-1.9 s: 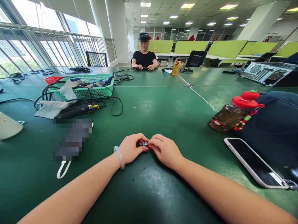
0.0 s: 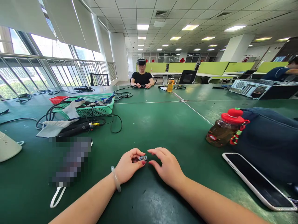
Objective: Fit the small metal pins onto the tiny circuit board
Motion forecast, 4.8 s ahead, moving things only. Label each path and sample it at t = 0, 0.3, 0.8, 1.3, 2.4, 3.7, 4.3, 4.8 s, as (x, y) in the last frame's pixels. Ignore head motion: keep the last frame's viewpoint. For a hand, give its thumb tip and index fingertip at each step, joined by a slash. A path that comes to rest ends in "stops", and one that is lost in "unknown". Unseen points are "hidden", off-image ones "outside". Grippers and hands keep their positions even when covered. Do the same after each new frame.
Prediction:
tiny circuit board: (143, 158) (142, 156) (141, 156) (141, 156) (142, 158) (147, 165) (147, 160) (133, 153)
left hand: (147, 162)/(145, 157) (146, 159)/(144, 155) (144, 159)/(143, 155) (144, 159)/(143, 155) (146, 162)/(144, 157) (151, 172)/(150, 165) (150, 162)/(152, 155) (113, 149)/(119, 144)
right hand: (151, 161)/(148, 153) (153, 163)/(150, 159) (154, 163)/(154, 166) (155, 161)/(152, 164) (153, 160)/(152, 164) (153, 162)/(151, 165) (149, 164)/(150, 162) (153, 159)/(152, 159)

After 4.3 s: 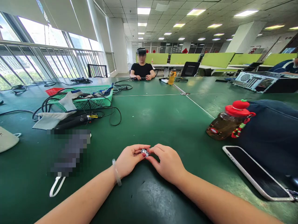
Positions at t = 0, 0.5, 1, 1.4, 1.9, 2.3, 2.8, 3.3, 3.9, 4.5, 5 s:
tiny circuit board: (145, 152) (131, 145) (120, 140) (112, 137) (143, 148) (143, 147) (147, 147) (146, 145) (146, 146) (147, 148) (148, 149)
left hand: (149, 154)/(151, 147) (111, 141)/(117, 137) (106, 142)/(110, 140) (117, 136)/(118, 133) (144, 148)/(147, 143) (143, 145)/(146, 142) (145, 148)/(153, 140) (145, 147)/(149, 140) (145, 147)/(150, 141) (144, 149)/(150, 143) (143, 151)/(151, 145)
right hand: (148, 156)/(149, 154) (152, 151)/(151, 151) (153, 151)/(150, 150) (150, 155)/(147, 152) (147, 159)/(146, 150) (147, 158)/(146, 159) (150, 146)/(149, 151) (149, 146)/(149, 150) (149, 146)/(149, 149) (149, 148)/(149, 151) (150, 150)/(149, 152)

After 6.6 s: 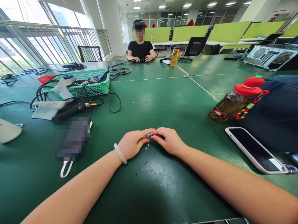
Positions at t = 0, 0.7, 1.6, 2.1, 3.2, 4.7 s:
tiny circuit board: (149, 136) (149, 135) (142, 132) (144, 134) (148, 139) (144, 132)
tiny metal pin: (144, 140) (144, 140) (144, 140) hidden hidden (149, 132)
left hand: (147, 139)/(154, 130) (148, 140)/(153, 130) (144, 135)/(147, 130) (147, 137)/(147, 131) (149, 143)/(146, 139) (149, 137)/(145, 130)
right hand: (152, 137)/(150, 137) (152, 136)/(149, 135) (157, 136)/(155, 134) (154, 136)/(154, 138) (154, 138)/(148, 129) (153, 131)/(152, 134)

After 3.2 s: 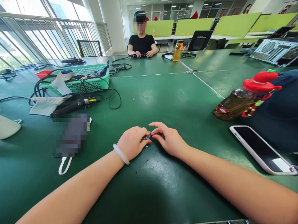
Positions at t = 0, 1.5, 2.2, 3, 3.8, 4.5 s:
tiny circuit board: (148, 137) (144, 129) (146, 134) (144, 131) stops
left hand: (150, 141)/(147, 137) (149, 134)/(145, 127) (151, 140)/(147, 133) (148, 136)/(145, 129) (147, 134)/(144, 128) (148, 136)/(145, 130)
right hand: (154, 136)/(148, 126) (154, 128)/(152, 131) (151, 134)/(149, 136) (149, 141)/(150, 143) (148, 144)/(151, 145) (151, 137)/(151, 139)

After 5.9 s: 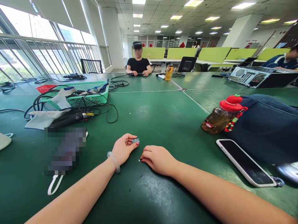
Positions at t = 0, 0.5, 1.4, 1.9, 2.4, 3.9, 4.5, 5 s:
tiny circuit board: (136, 141) (135, 141) (139, 144) (139, 144) (138, 143) (143, 151) (143, 150) (139, 141)
left hand: (140, 143)/(137, 138) (140, 143)/(138, 138) (143, 149)/(139, 144) (144, 149)/(139, 145) (143, 148)/(139, 144) (149, 157)/(145, 151) (147, 156)/(144, 150) (143, 144)/(141, 139)
right hand: (142, 160)/(142, 160) (144, 158)/(143, 160) (149, 152)/(149, 154) (145, 155)/(141, 150) (148, 150)/(148, 153) (150, 153)/(144, 153) (150, 152)/(145, 150) (146, 160)/(144, 153)

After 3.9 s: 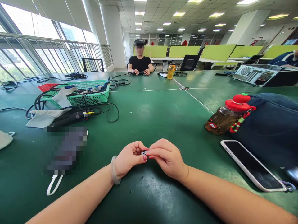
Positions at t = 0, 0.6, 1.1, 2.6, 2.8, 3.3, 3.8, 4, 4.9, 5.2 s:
tiny circuit board: (144, 152) (144, 152) (140, 142) (142, 147) (144, 149) (144, 149) (144, 148) (140, 147) hidden hidden
small rectangular metal clip: (143, 161) (143, 161) (143, 161) (147, 147) (145, 149) (144, 149) hidden hidden hidden hidden
left hand: (149, 158)/(146, 152) (148, 157)/(144, 151) (143, 145)/(141, 139) (146, 153)/(144, 146) (148, 155)/(145, 148) (147, 153)/(145, 147) (147, 149)/(150, 143) (146, 150)/(149, 146) unknown
right hand: (150, 155)/(145, 155) (151, 154)/(146, 152) (146, 162)/(145, 154) (152, 147)/(151, 150) (150, 147)/(148, 149) (150, 148)/(146, 146) (145, 153)/(147, 150) (144, 154)/(146, 151) (151, 147)/(149, 149) (151, 148)/(149, 150)

